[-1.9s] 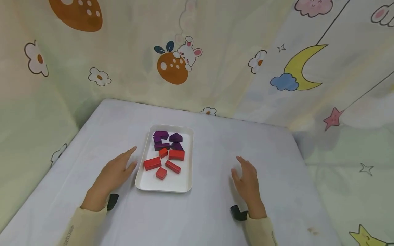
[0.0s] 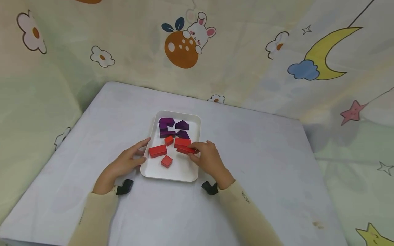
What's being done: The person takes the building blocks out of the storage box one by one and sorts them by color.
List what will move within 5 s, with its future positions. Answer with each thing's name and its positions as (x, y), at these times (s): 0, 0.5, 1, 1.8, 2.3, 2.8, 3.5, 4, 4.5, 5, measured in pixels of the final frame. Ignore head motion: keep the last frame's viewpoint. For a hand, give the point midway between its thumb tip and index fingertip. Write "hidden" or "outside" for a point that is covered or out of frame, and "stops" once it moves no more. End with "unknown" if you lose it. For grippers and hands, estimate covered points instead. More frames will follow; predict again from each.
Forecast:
slim red bar block: (186, 150) (212, 131) (219, 130) stops
red cube block: (167, 161) (167, 161) (167, 161) (167, 161) (167, 161) (167, 160) (209, 146) (231, 135) (233, 132) hidden
right hand: (189, 152) (216, 133) (224, 130) (202, 140) (170, 159) (168, 162) (212, 147) (235, 136) (238, 132) (230, 133)

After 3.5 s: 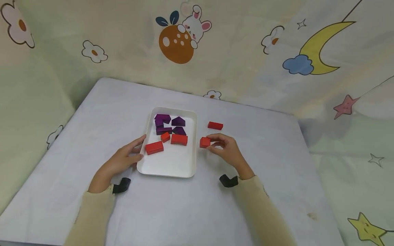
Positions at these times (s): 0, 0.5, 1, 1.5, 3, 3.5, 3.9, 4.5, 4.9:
red cube block: (205, 142) (227, 131) (229, 128) hidden (229, 128) stops
red arch block: (179, 139) (179, 139) (179, 139) (179, 139) (200, 137) (233, 131) (249, 128) (243, 129) (243, 129)
right hand: (208, 144) (231, 132) (234, 127) (226, 129) (206, 137) (239, 132) (255, 128) (253, 127) (234, 122)

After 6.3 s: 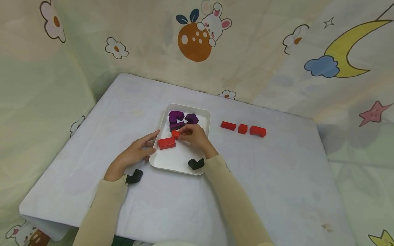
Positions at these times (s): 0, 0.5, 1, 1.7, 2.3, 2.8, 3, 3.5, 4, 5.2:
small red angular block: (175, 135) (177, 133) (192, 132) (268, 132) (274, 133) stops
thick red rectangular block: (167, 143) (167, 143) (167, 143) (167, 143) (167, 143) (167, 143) (167, 143) (167, 143) (167, 142) (203, 146)
right hand: (179, 135) (178, 135) (194, 133) (268, 132) (277, 134) (276, 134) (259, 131) (195, 138) (171, 140) (208, 146)

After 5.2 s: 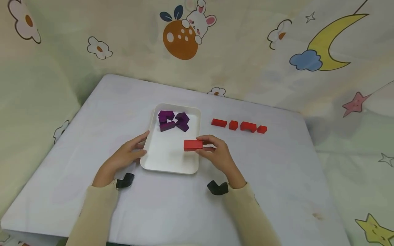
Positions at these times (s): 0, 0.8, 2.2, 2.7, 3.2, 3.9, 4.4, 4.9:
thick red rectangular block: (193, 145) (260, 138) (276, 133) stops
purple bar block: (167, 126) (167, 126) (167, 126) (167, 126) (167, 126) (167, 126) (171, 127) (197, 125)
right hand: (198, 145) (266, 137) (281, 125) (231, 117) (187, 118) (173, 126) (176, 126) (203, 124)

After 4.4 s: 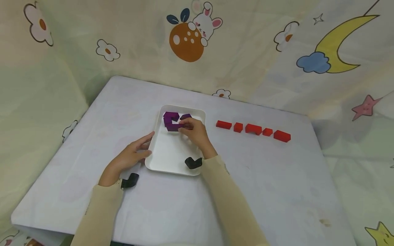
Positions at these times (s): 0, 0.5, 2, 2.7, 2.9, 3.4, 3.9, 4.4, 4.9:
purple bar block: (175, 128) (202, 126) (224, 135) stops
purple triangular block: (187, 127) (187, 127) (187, 127) (185, 123) (184, 122) (210, 128) (240, 131) (241, 138) (241, 138)
right hand: (181, 127) (208, 126) (196, 120) (187, 122) (187, 122) (213, 128) (244, 131) (245, 137) (231, 123)

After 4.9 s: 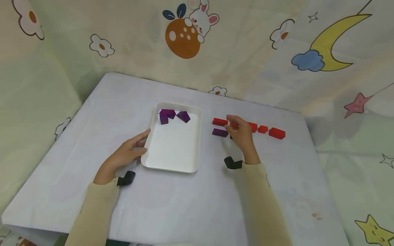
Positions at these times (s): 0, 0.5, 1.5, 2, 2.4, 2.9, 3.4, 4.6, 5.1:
purple triangular block: (183, 117) (183, 117) (181, 116) (204, 127) (239, 132) (253, 139) stops
right hand: (228, 121) (194, 111) (183, 115) (208, 126) (245, 131) (258, 138) (257, 129) (169, 118) (167, 119)

